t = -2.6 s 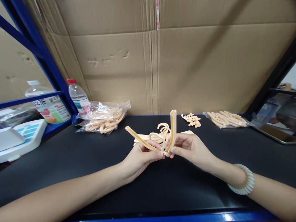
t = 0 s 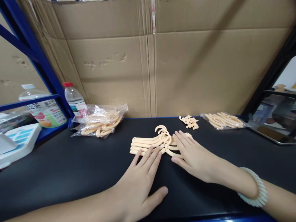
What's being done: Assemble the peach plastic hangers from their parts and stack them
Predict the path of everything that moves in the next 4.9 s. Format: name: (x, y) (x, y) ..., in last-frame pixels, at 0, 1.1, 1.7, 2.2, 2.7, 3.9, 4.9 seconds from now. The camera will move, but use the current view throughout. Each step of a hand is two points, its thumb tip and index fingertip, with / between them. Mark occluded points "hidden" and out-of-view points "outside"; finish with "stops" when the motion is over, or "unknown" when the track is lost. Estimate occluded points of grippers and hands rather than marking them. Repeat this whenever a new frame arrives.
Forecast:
peach plastic hanger: (166, 149) (159, 127) stops
peach plastic hanger: (165, 145) (160, 125) stops
peach plastic hanger: (165, 142) (160, 123) stops
peach plastic hanger: (165, 139) (160, 122) stops
peach plastic hanger: (165, 137) (160, 121) stops
left hand: (164, 189)/(165, 154) (159, 150)/(157, 130) (153, 143)/(157, 145) (154, 143)/(157, 146) (152, 143)/(156, 146) (148, 138)/(150, 133) (148, 135)/(153, 133)
right hand: (173, 157)/(172, 137) (167, 132)/(168, 121) (166, 137)/(165, 138) (167, 136)/(166, 139) (168, 136)/(167, 138) (200, 121)/(193, 120) (205, 103)/(204, 103)

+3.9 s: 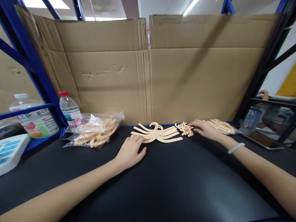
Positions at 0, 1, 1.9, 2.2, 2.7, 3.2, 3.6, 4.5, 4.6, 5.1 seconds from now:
peach plastic hanger: (156, 137) (156, 137) (155, 134) (155, 136) (156, 137) (156, 137) (155, 136) (151, 128) (149, 128) (158, 144)
peach hanger end piece: hidden (194, 118) (188, 123) (187, 128) (185, 133) (187, 129) (188, 127) (191, 125) (191, 127) (199, 144)
left hand: (144, 148)/(147, 142) (145, 144)/(149, 143) (145, 141)/(149, 140) (145, 142)/(149, 140) (144, 142)/(148, 142) (144, 143)/(149, 141) (144, 143)/(149, 141) (143, 141)/(148, 137) (142, 140)/(146, 136) (144, 152)/(147, 152)
right hand: (195, 128)/(188, 127) (198, 112)/(197, 112) (184, 134)/(185, 134) (183, 135)/(184, 138) (181, 140)/(185, 140) (179, 138)/(184, 137) (180, 137)/(185, 136) (183, 130)/(182, 130) (187, 128)/(183, 129) (198, 143)/(196, 143)

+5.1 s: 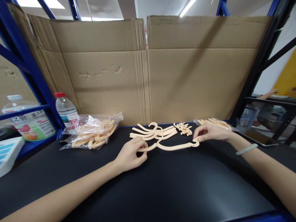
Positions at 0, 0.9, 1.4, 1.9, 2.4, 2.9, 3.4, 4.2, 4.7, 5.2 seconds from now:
peach plastic hanger: (157, 144) (157, 152) stops
peach hanger end piece: (197, 142) (200, 149) (195, 149) stops
peach hanger end piece: hidden hidden hidden hidden hidden hidden (197, 120) (194, 118) (187, 124) (185, 127)
left hand: (144, 152)/(146, 152) (139, 140)/(139, 144) (136, 139)/(140, 137) (136, 141)/(140, 137) (137, 141)/(140, 138) (136, 141)/(139, 138) (137, 140)/(140, 139) (138, 144)/(139, 144) stops
right hand: (197, 141)/(195, 141) (197, 149)/(196, 148) (193, 130)/(190, 131) (188, 132)/(186, 132) (188, 132)/(185, 132) (188, 130)/(185, 131) (200, 115)/(199, 116) (187, 128)/(187, 124) (184, 133)/(184, 136) (182, 135)/(184, 138)

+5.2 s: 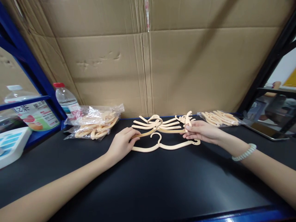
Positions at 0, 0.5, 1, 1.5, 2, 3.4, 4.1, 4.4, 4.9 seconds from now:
peach plastic hanger: (155, 129) (156, 129) (153, 123) (156, 128) (156, 124) (160, 144) (160, 145) (160, 144) (159, 140)
peach hanger end piece: (188, 119) (188, 118) (197, 113) (189, 118) (193, 115) (202, 141) (198, 140) (196, 138) hidden
left hand: (138, 136)/(140, 136) (138, 137)/(140, 136) (138, 137)/(140, 136) (138, 137)/(141, 136) (139, 137)/(141, 137) (134, 151)/(134, 157) (135, 155)/(138, 153) (136, 150)/(138, 152) (136, 145)/(140, 146)
right hand: (184, 127)/(187, 130) (182, 128)/(186, 128) (189, 119)/(188, 121) (185, 126)/(187, 128) (182, 124)/(188, 125) (202, 144)/(203, 142) (191, 148)/(186, 140) (187, 148)/(187, 145) (185, 144)/(185, 142)

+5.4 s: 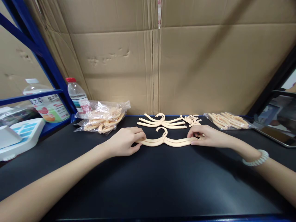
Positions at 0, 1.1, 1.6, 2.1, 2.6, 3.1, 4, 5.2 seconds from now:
peach plastic hanger: (162, 125) (162, 125) (162, 125) (161, 124) (159, 120) (156, 112) (162, 121) (162, 122)
peach hanger end piece: hidden hidden hidden hidden (192, 111) (200, 115) (196, 107) (197, 117)
left hand: (140, 143)/(144, 143) (138, 124)/(142, 121) (140, 127)/(143, 124) (139, 127)/(142, 125) (136, 124)/(140, 125) (138, 128)/(139, 128) (138, 131)/(139, 131) (138, 129)/(139, 131)
right hand: (191, 142)/(190, 140) (197, 121)/(195, 122) (191, 127)/(186, 125) (192, 124)/(187, 121) (199, 114)/(201, 110) (200, 114)/(199, 114) (196, 118)/(196, 118) (191, 124)/(195, 127)

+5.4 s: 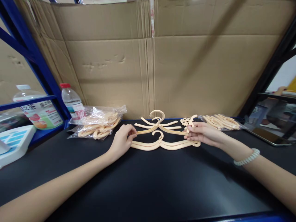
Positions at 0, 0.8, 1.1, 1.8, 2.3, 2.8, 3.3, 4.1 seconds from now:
peach plastic hanger: (158, 126) (159, 126) (158, 123) (158, 137) (161, 151) (162, 149) (162, 148) (162, 143)
peach hanger end piece: (191, 121) (192, 120) (194, 118) (203, 124) (202, 142) (203, 144) (203, 143) (202, 138)
left hand: (134, 134)/(135, 136) (134, 135)/(136, 137) (138, 136)/(140, 136) (132, 141)/(133, 145) (135, 148)/(132, 153) (137, 151)/(136, 152) (142, 149)/(144, 151) (141, 149)/(147, 141)
right hand: (186, 128)/(191, 130) (184, 131)/(190, 130) (185, 127)/(191, 126) (201, 124)/(197, 124) (202, 142)/(204, 141) (199, 138)/(199, 138) (184, 150)/(180, 143) (166, 205)/(160, 221)

